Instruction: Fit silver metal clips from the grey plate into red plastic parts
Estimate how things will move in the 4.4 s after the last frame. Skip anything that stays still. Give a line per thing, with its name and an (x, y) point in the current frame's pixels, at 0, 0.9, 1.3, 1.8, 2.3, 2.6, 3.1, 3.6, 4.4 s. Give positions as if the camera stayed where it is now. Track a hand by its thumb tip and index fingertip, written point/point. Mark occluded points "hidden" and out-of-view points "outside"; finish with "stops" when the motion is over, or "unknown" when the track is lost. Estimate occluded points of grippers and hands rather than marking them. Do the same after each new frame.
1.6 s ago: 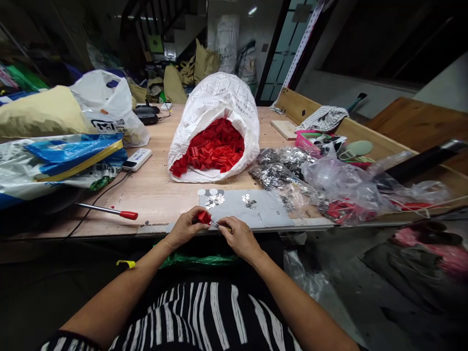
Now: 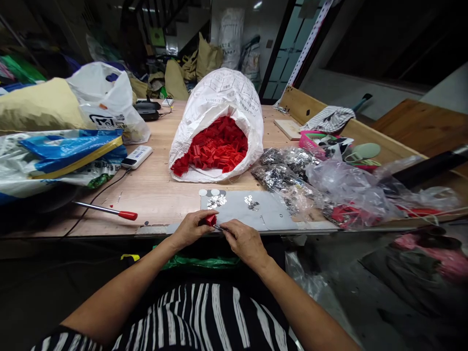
small yellow-handled screwdriver: (222, 229) (221, 228) (221, 228) (219, 229) (219, 228) (229, 223) (220, 230) (219, 227) (259, 203)
left hand: (214, 229)/(219, 213) (214, 229)/(218, 214) (214, 229)/(217, 214) (214, 229)/(216, 216) (214, 228)/(215, 216) (214, 228)/(213, 216) (203, 219)/(201, 223) (203, 218)/(206, 221) (203, 253)/(207, 248)
right hand: (225, 231)/(219, 227) (224, 230)/(218, 227) (224, 230)/(218, 227) (224, 229)/(219, 229) (222, 228)/(218, 228) (231, 226)/(225, 222) (217, 234)/(209, 217) (217, 230)/(210, 222) (264, 207)/(259, 202)

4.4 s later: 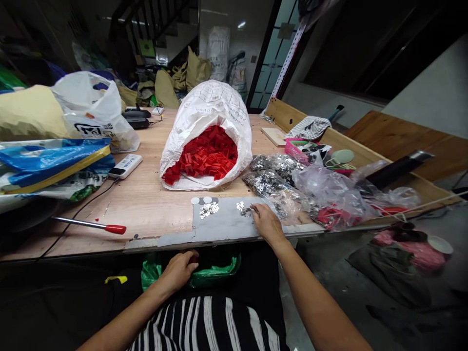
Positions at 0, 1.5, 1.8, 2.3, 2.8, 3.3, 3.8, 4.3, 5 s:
red plastic part: hidden hidden (217, 214) (203, 226) (205, 232) (204, 231) (203, 239) (204, 244) (206, 247)
small yellow-handled screwdriver: (251, 209) (256, 208) (257, 208) (248, 213) (223, 228) (221, 230) (217, 232) (219, 236) (223, 233)
left hand: (197, 264)/(201, 258) (208, 175)/(210, 172) (217, 205)/(220, 206) (205, 232)/(205, 219) (213, 240)/(209, 225) (199, 223)/(203, 215) (200, 223)/(214, 225) (203, 226)/(217, 230) (206, 229)/(213, 227)
right hand: (255, 212)/(251, 207) (254, 207)/(252, 203) (254, 207)/(252, 204) (243, 214)/(241, 212) (218, 229)/(216, 229) (217, 231)/(214, 231) (214, 233)/(208, 234) (216, 236)/(207, 236) (216, 235)/(216, 235)

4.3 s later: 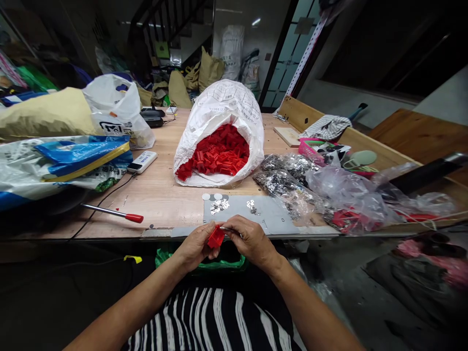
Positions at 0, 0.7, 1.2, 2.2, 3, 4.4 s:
red plastic part: (215, 238) (217, 241) (219, 246) (221, 241) (205, 231) (208, 228)
small yellow-handled screwdriver: (230, 231) (234, 228) (233, 228) (238, 232) (220, 209) (226, 226)
left hand: (214, 220)/(228, 226) (217, 223)/(224, 222) (223, 226)/(227, 224) (225, 246)/(227, 234) (208, 236)/(206, 224) (210, 229)/(208, 214)
right hand: (227, 230)/(218, 230) (227, 229)/(227, 230) (224, 235)/(228, 233) (227, 238)/(227, 228) (219, 212)/(216, 211) (219, 228)/(216, 230)

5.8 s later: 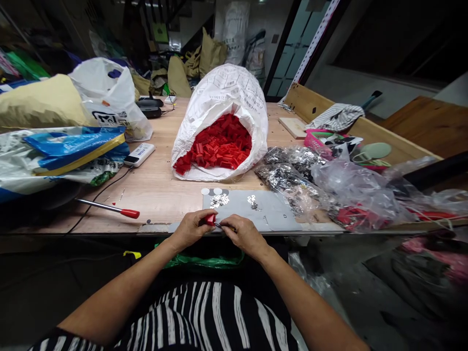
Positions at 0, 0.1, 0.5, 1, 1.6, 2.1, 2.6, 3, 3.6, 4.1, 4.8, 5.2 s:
red plastic part: (211, 219) (210, 219) (210, 219) (206, 222) (209, 228) (214, 236) hidden hidden hidden hidden hidden hidden
red plastic part: hidden hidden hidden hidden hidden hidden hidden hidden hidden (201, 165) (208, 212) (213, 224)
small yellow-handled screwdriver: (222, 226) (222, 226) (219, 226) (228, 225) (222, 229) (226, 232) (258, 202) (252, 194) (237, 210) (237, 212) (236, 216) (230, 223)
left hand: (213, 227)/(217, 213) (213, 227)/(217, 214) (213, 226)/(217, 214) (212, 228)/(212, 217) (205, 221)/(207, 222) (212, 230)/(212, 234) (205, 255)/(209, 241) (213, 227)/(217, 222) (203, 167)/(202, 154) (204, 168)/(203, 164) (208, 203)/(203, 204) (214, 212)/(215, 211)
right hand: (224, 227)/(218, 226) (224, 227)/(218, 226) (222, 227)/(218, 227) (228, 227)/(221, 224) (219, 234)/(211, 220) (229, 226)/(221, 226) (257, 203)/(255, 202) (251, 197)/(250, 197) (236, 210)/(235, 212) (234, 212)/(234, 211) (230, 217)/(229, 216) (223, 223)/(223, 222)

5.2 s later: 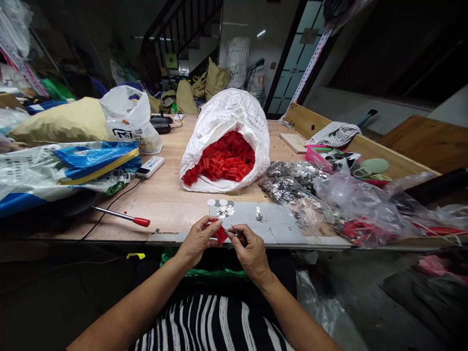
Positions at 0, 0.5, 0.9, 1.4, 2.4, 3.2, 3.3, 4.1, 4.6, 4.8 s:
red plastic part: (220, 234) (219, 237) (219, 240) (221, 243) (223, 248) (224, 246) (223, 248) (212, 235) stops
small yellow-handled screwdriver: (236, 233) (238, 230) (236, 233) (236, 238) (238, 235) (241, 239) (240, 239) (239, 207) stops
left hand: (222, 222)/(221, 222) (218, 233)/(225, 227) (217, 233)/(223, 233) (219, 234)/(225, 237) (224, 239)/(229, 233) (228, 253)/(228, 239) (226, 255)/(228, 242) (214, 239)/(212, 228) stops
right hand: (230, 233)/(230, 232) (232, 232)/(230, 230) (233, 234)/(229, 233) (233, 238)/(226, 237) (229, 240)/(236, 240) (229, 244)/(231, 236) (230, 246)/(230, 237) (237, 211)/(235, 211) stops

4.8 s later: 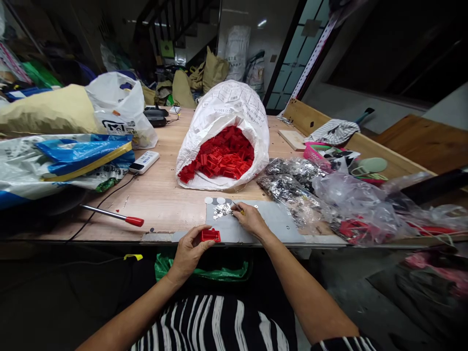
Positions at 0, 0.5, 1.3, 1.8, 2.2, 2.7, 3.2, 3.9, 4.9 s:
small yellow-handled screwdriver: (236, 207) (241, 205) (229, 239) (232, 241) (232, 236) (226, 241) stops
left hand: (213, 240)/(210, 227) (213, 240)/(211, 227) (213, 231)/(214, 220) (216, 234)/(217, 221) (221, 244)/(216, 229) (218, 243)/(220, 228) stops
right hand: (235, 212)/(232, 210) (237, 210)/(236, 211) (223, 241)/(223, 244) (226, 246)/(223, 241) (233, 240)/(224, 232) (229, 244)/(223, 241) (225, 243)/(220, 242) stops

